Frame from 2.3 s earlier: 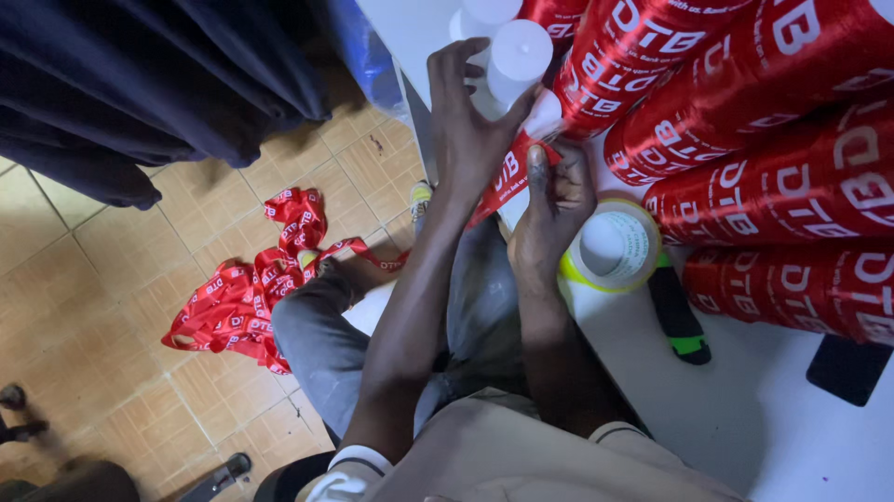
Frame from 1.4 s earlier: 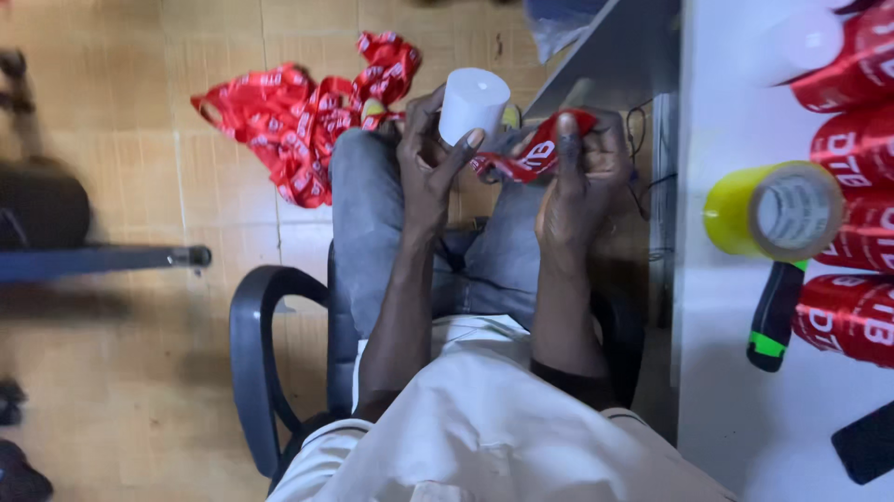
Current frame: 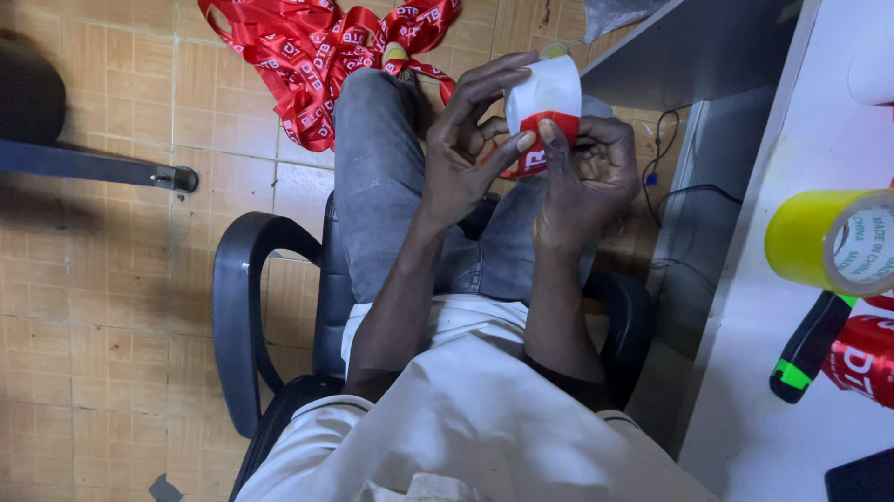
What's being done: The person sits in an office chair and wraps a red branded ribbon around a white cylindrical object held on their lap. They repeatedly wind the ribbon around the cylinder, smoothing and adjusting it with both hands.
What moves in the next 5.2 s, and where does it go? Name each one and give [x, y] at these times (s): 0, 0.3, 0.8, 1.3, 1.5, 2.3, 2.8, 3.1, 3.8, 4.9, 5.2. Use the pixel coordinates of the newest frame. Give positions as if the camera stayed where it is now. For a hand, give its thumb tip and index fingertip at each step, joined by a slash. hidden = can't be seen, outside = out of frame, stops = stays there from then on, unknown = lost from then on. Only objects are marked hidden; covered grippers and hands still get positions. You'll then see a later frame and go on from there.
white plastic cylinder spool: [543, 98] [534, 95] [536, 99] [523, 101] [521, 102] [527, 116] [535, 129] [539, 135] [547, 133] [501, 100] [481, 86]
left hand: [532, 137]/[522, 80] [519, 132]/[508, 75] [519, 134]/[511, 78] [521, 137]/[503, 84] [519, 136]/[501, 83] [525, 148]/[512, 103] [526, 163]/[519, 113] [529, 167]/[512, 80] [539, 164]/[536, 102] [492, 112]/[486, 68] [487, 99]/[464, 43]
right hand: [546, 123]/[571, 130] [562, 129]/[580, 128] [555, 124]/[584, 119] [542, 128]/[564, 129] [543, 130]/[562, 125] [550, 141]/[570, 140] [551, 167]/[527, 112] [545, 158]/[547, 92] [544, 117]/[577, 85] [530, 131]/[545, 126] [545, 118]/[527, 144]

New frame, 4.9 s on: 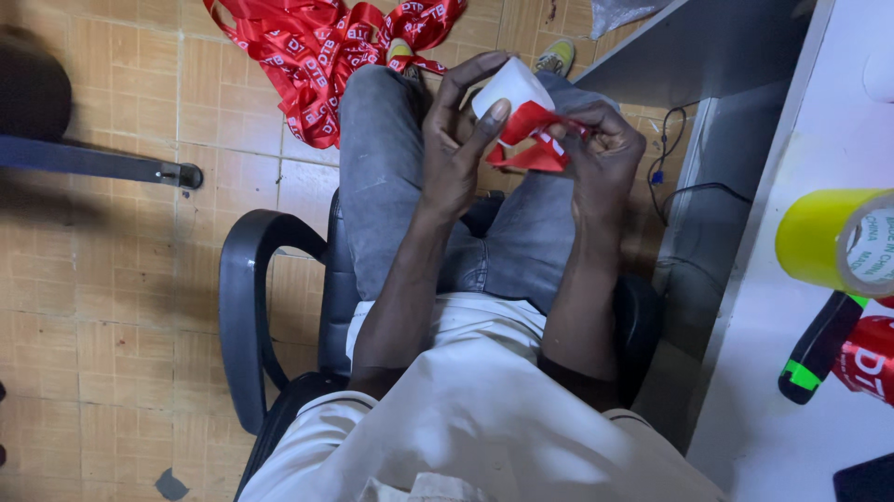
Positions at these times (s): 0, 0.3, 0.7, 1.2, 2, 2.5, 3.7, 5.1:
white plastic cylinder spool: [513, 98] [491, 84] [537, 105] [539, 129] [461, 112] [531, 125] [487, 112] [496, 146]
long red DTB ribbon: [319, 53] [323, 53] [333, 51] [334, 46] [328, 63] [341, 58] [334, 57] [335, 69]
left hand: [504, 110]/[497, 65] [498, 97]/[474, 40] [532, 123]/[507, 62] [536, 160]/[523, 95] [469, 113]/[447, 82] [546, 141]/[527, 47] [486, 129]/[465, 71] [504, 165]/[480, 120]
right hand: [540, 130]/[555, 124] [556, 116]/[537, 143] [573, 126]/[530, 86] [588, 132]/[573, 95] [491, 147]/[478, 153] [518, 154]/[533, 85] [532, 144]/[523, 116] [526, 137]/[510, 116]

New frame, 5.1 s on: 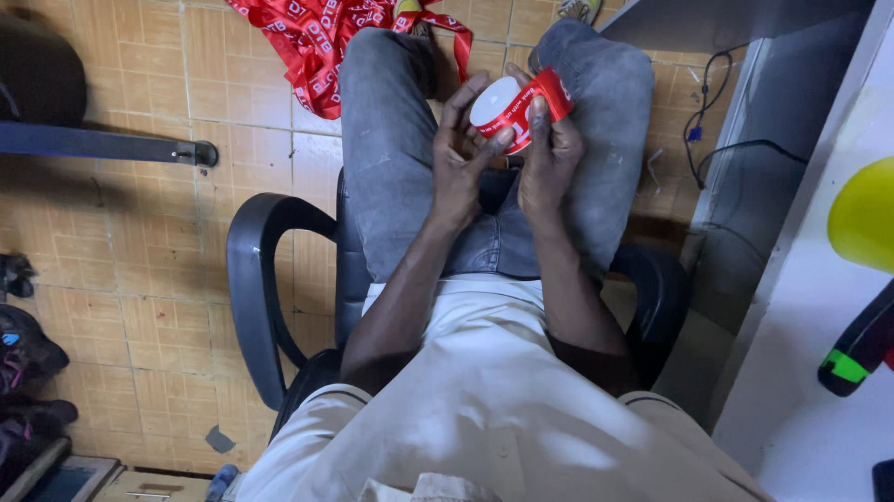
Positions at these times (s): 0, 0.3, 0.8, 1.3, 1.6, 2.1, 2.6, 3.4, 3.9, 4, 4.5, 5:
white plastic cylinder spool: [503, 114] [475, 119] [466, 121] [466, 109] [469, 110] [473, 116] [480, 109] [465, 116] stops
long red DTB ribbon: [319, 36] [310, 52] [313, 77] [307, 87] [308, 82] [305, 81] [518, 86] [508, 92] stops
left hand: [511, 136]/[485, 84] [493, 112]/[461, 79] [484, 113]/[464, 97] [478, 100]/[455, 79] [481, 104]/[456, 90] [489, 114]/[473, 99] [489, 116]/[474, 88] [488, 119]/[486, 102] [492, 132]/[479, 100] [494, 136]/[477, 98] [485, 110]/[477, 95] [464, 104]/[476, 101]
right hand: [536, 103]/[518, 78] [500, 120]/[492, 94] [494, 99]/[478, 79] [492, 85]/[479, 82] [496, 82]/[475, 88] [491, 92]/[486, 101] [499, 83]/[486, 83] [480, 88]/[463, 84] [478, 94]/[459, 89] [481, 98]/[461, 91] [491, 93]/[478, 82] [485, 90]/[465, 93]

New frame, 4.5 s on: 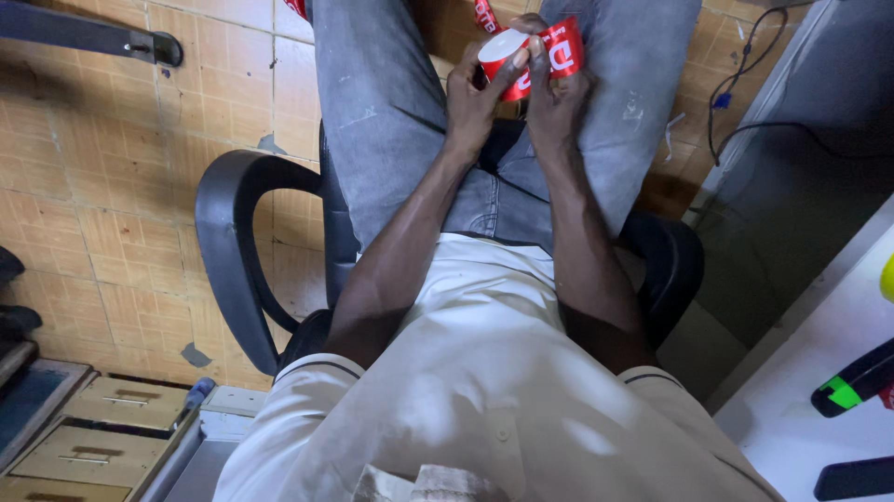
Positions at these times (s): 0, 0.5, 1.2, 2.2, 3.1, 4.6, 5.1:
white plastic cylinder spool: [507, 63] [501, 66] [523, 63] [522, 67] [535, 72] [561, 136] [590, 98]
long red DTB ribbon: [559, 49] [555, 48] [577, 51] [579, 44] [612, 60] outside outside
left hand: [520, 58]/[512, 34] [498, 48]/[512, 45] [501, 47]/[505, 49] [526, 80]/[517, 35] [526, 95]/[531, 21] [597, 186]/[581, 74] [602, 172]/[595, 70]
right hand: [537, 42]/[522, 24] [530, 36]/[502, 33] [549, 44]/[541, 34] [555, 43]/[536, 31] [579, 49]/[568, 46] [633, 138]/[620, 85] [684, 95]/[678, 72]

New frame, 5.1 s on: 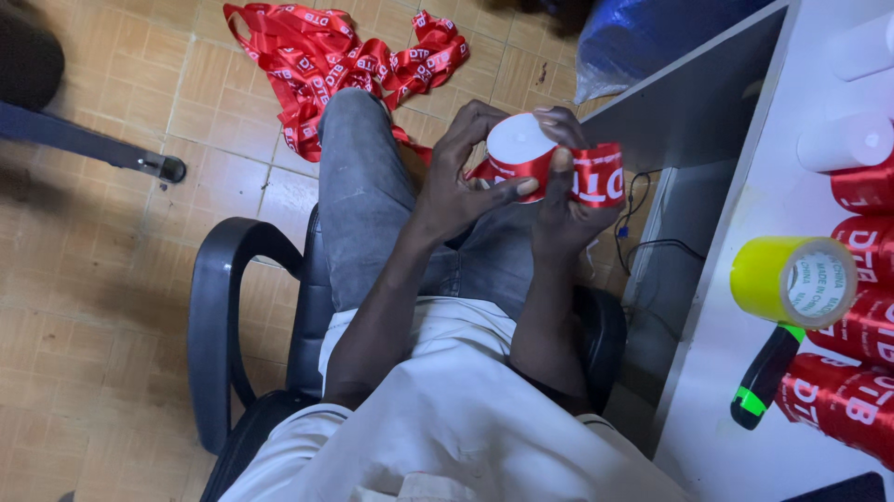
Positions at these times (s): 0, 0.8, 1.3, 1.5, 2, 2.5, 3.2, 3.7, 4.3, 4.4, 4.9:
white plastic cylinder spool: [522, 153] [516, 172] [520, 164] [527, 168] [519, 171] [518, 167] [521, 170] [516, 168] [513, 167] [525, 155] [517, 157]
long red DTB ribbon: [331, 64] [341, 62] [343, 64] [347, 63] [353, 66] [350, 63] [353, 67] [352, 64] [358, 67] [356, 65] [361, 58]
left hand: [534, 187]/[523, 135] [529, 209]/[524, 154] [529, 191]/[521, 146] [529, 206]/[532, 153] [526, 207]/[530, 149] [525, 195]/[525, 140] [519, 199]/[529, 148] [517, 201]/[522, 135] [513, 203]/[525, 137] [518, 178]/[521, 151] [518, 193]/[526, 137]
right hand: [575, 155]/[570, 146] [566, 147]/[542, 134] [563, 157]/[554, 142] [578, 145]/[549, 132] [567, 150]/[534, 138] [567, 150]/[550, 134] [558, 149]/[521, 133] [561, 152]/[537, 138] [557, 155]/[523, 139] [571, 147]/[540, 126] [554, 141]/[529, 130]

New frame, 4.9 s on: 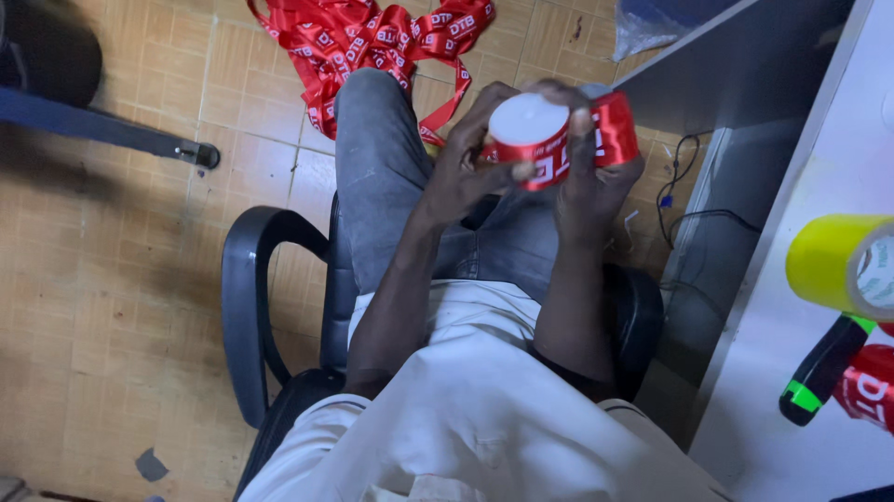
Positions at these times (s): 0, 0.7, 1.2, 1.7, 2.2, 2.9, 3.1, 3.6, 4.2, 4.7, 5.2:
white plastic cylinder spool: [529, 137] [526, 118] [544, 127] [537, 138] [539, 142] [523, 131] [517, 151] [521, 145] [511, 129] [521, 126] [532, 125]
long red DTB ribbon: [352, 39] [341, 44] [351, 42] [353, 44] [322, 61] [334, 55] [330, 53] [327, 51] [340, 51] [315, 63] [318, 62]
left hand: [531, 177]/[541, 113] [539, 147]/[521, 108] [533, 143]/[532, 114] [529, 165]/[539, 128] [537, 181]/[533, 134] [546, 167]/[527, 110] [533, 180]/[527, 124] [541, 169]/[521, 113] [530, 154]/[510, 111] [543, 156]/[521, 114] [544, 154]/[521, 112]
right hand: [570, 118]/[544, 104] [568, 116]/[555, 91] [590, 116]/[597, 105] [579, 128]/[552, 118] [585, 107]/[548, 100] [564, 134]/[554, 100] [571, 123]/[533, 117] [570, 132]/[539, 115] [540, 133]/[544, 108] [562, 121]/[540, 103] [568, 121]/[554, 98]

